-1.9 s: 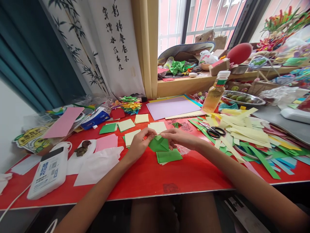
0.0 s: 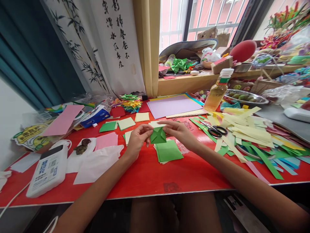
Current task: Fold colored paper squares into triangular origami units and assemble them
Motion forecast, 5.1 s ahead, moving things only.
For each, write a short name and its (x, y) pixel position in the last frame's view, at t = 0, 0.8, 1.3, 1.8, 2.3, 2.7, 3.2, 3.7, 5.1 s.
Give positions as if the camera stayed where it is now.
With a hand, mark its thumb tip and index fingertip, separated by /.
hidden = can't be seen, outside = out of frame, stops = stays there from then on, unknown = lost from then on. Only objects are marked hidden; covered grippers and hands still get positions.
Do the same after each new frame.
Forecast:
left hand: (154, 130)/(154, 129) (157, 133)/(162, 128) (157, 134)/(162, 129) (154, 133)/(159, 131) (154, 132)/(154, 131) (155, 132)/(156, 129) (153, 131)/(154, 130) (154, 133)/(156, 126) (155, 134)/(162, 130)
right hand: (164, 129)/(158, 126) (164, 129)/(162, 135) (163, 129)/(161, 134) (161, 131)/(161, 135) (163, 130)/(159, 131) (164, 129)/(159, 126) (167, 131)/(161, 131) (162, 132)/(156, 127) (158, 136)/(156, 127)

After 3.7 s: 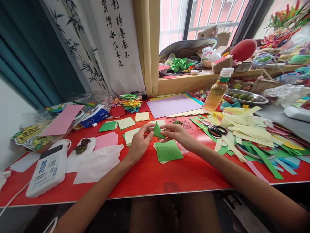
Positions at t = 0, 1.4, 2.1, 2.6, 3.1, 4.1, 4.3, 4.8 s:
left hand: (154, 132)/(156, 125) (155, 134)/(161, 129) (156, 134)/(156, 129) (154, 133)/(155, 131) (157, 134)/(155, 138) (157, 135)/(158, 140) (156, 133)/(156, 138) (148, 128)/(153, 128)
right hand: (162, 132)/(156, 126) (158, 136)/(155, 127) (162, 130)/(161, 130) (160, 131)/(161, 133) (160, 134)/(159, 137) (163, 130)/(162, 134) (163, 128)/(163, 132) (162, 131)/(160, 133)

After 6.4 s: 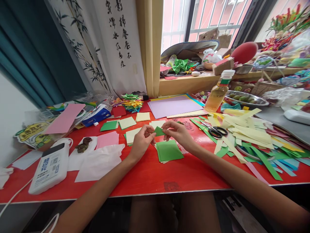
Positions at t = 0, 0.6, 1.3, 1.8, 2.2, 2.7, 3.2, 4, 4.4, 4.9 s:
green origami paper square: (159, 131) (159, 133) (159, 132) (158, 134) (159, 134) (158, 133) (158, 134) (154, 131) stops
left hand: (156, 133)/(155, 132) (157, 134)/(157, 132) (157, 132)/(158, 132) (158, 134)/(157, 133) (157, 134)/(157, 132) (158, 136)/(162, 131) (160, 137)/(162, 129) (157, 133)/(158, 128) (156, 133)/(157, 132) (158, 134)/(157, 134)
right hand: (164, 130)/(163, 129) (162, 133)/(160, 132) (163, 131)/(160, 131) (162, 134)/(161, 133) (163, 132)/(160, 128) (162, 132)/(162, 137) (161, 133)/(160, 137) (163, 130)/(158, 134) (158, 137)/(155, 138) (159, 135)/(159, 139)

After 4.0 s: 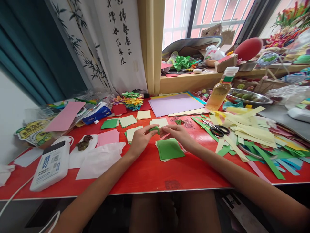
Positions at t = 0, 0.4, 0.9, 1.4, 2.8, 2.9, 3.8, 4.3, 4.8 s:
green origami paper square: (155, 129) (154, 130) (155, 131) (159, 134) (183, 113) (188, 114) (191, 122) stops
left hand: (158, 131)/(160, 126) (157, 131)/(158, 130) (159, 132)/(159, 132) (159, 133)/(158, 135) (154, 131)/(158, 130) (156, 133)/(160, 133) (171, 158)/(173, 140) (169, 153)/(172, 139) (169, 153)/(171, 136)
right hand: (164, 128)/(159, 132) (159, 135)/(156, 136) (160, 133)/(160, 138) (160, 135)/(160, 140) (189, 114)/(187, 119) (194, 115)/(192, 119) (189, 112)/(193, 123) (176, 120)/(178, 130) (174, 138)/(168, 134)

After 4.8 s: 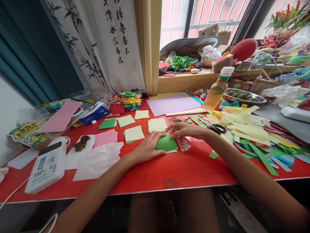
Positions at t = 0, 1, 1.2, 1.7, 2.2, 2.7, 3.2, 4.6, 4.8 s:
green origami paper square: (167, 144) (167, 142) (167, 142) (172, 140) (169, 131) (160, 124) (158, 125) (158, 128) (158, 128)
left hand: (167, 152)/(169, 136) (166, 150)/(167, 134) (166, 151)/(166, 134) (166, 150)/(167, 135) (162, 139)/(160, 122) (153, 127)/(155, 129) (152, 126)/(150, 119) (155, 130)/(154, 124) (155, 130)/(154, 124)
right hand: (171, 137)/(166, 134) (168, 134)/(168, 134) (168, 133)/(166, 134) (171, 127)/(173, 131) (171, 119)/(172, 126) (166, 122)/(159, 124) (163, 128)/(158, 124) (163, 126)/(161, 129) (162, 127)/(162, 129)

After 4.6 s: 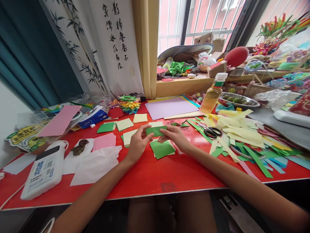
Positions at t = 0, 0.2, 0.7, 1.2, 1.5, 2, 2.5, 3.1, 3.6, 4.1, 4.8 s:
green origami paper square: (156, 131) (156, 132) (156, 132) (158, 135) (158, 138) (156, 143) (157, 143) (158, 146) (162, 150) (162, 149) (164, 136)
left hand: (153, 133)/(152, 127) (153, 133)/(152, 127) (152, 133)/(152, 130) (154, 140)/(155, 142) (160, 142)/(157, 142) (155, 136)/(155, 133) (154, 135)/(153, 133) (154, 136)/(152, 132) (159, 140)/(156, 133) stops
right hand: (160, 130)/(159, 132) (160, 130)/(160, 133) (160, 131)/(159, 133) (161, 127)/(156, 131) (158, 135)/(157, 134) (156, 139)/(156, 138) (156, 137)/(156, 139) (157, 137)/(158, 140) (157, 137)/(159, 139) (160, 134)/(160, 136) (166, 124)/(169, 133)

